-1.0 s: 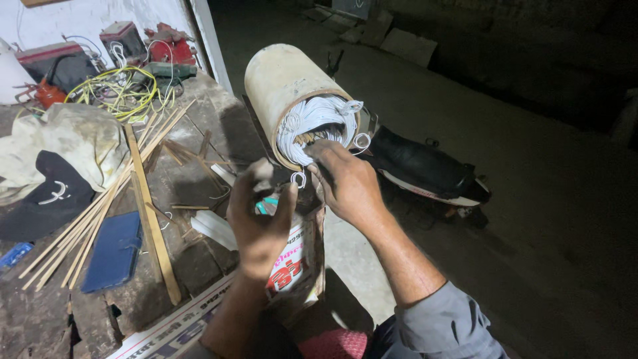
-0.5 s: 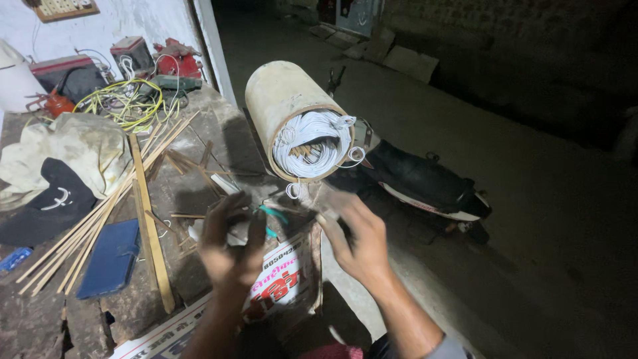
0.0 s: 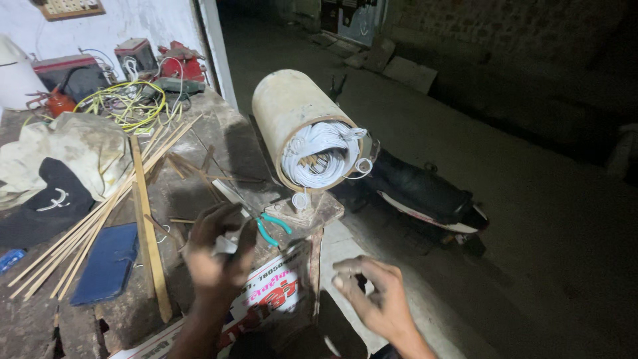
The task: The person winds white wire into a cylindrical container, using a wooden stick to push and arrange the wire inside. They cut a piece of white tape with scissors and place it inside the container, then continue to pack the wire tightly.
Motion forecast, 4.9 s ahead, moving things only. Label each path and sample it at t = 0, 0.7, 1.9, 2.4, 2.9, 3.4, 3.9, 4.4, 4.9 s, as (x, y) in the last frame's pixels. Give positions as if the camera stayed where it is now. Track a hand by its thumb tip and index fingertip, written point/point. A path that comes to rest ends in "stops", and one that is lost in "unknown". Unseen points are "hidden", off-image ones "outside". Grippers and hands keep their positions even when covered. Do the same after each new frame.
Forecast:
left hand: (252, 224)/(236, 206) (310, 159)/(300, 149) (318, 154)/(304, 110) (315, 136)/(304, 116) (306, 164)/(268, 108) (263, 247)/(246, 222) (255, 221)/(247, 204) (244, 145)/(234, 114) (254, 143)/(252, 114)
right hand: (336, 282)/(337, 273) outside/(351, 358) (326, 143)/(339, 101) (331, 129)/(341, 110) (376, 159)/(391, 130) (399, 264)/(401, 257) (381, 249)/(384, 242) (362, 323)/(365, 322) (366, 344)/(370, 346)

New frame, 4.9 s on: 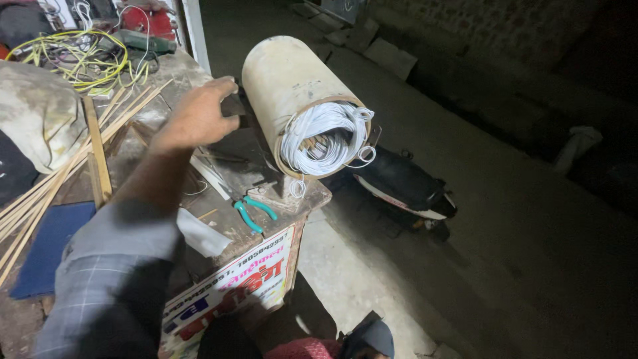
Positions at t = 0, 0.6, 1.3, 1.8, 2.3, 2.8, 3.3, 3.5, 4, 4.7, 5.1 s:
beige cylinder wound with white wire: (304, 105) (305, 100) (289, 83) (286, 79) stops
rusty metal swivel cradle: (259, 130) (288, 142) (289, 154) (246, 113) stops
left hand: (240, 118)/(238, 84) (241, 138)/(227, 120) (368, 196)/(347, 182) (307, 154)/(310, 122) (301, 143)/(308, 110) (303, 141)/(301, 106) (301, 142)/(301, 109) (308, 141)/(302, 114) (298, 143)/(305, 109) (305, 137)/(307, 116) (307, 138)/(310, 115)
right hand: (345, 329)/(348, 331) (340, 329)/(342, 332) (347, 310)/(348, 314) (348, 168)/(355, 161) (317, 145)/(324, 127) (316, 131)/(318, 124) (315, 132)/(321, 127) (317, 136)/(318, 127) (311, 137)/(312, 124) (317, 128)/(321, 123) (319, 134)/(322, 128)

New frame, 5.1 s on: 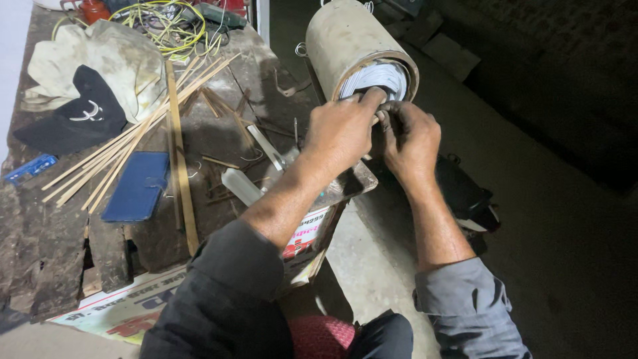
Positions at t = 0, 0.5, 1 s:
right hand: (382, 116)/(387, 110) (380, 96)/(387, 97) (382, 112)/(385, 101)

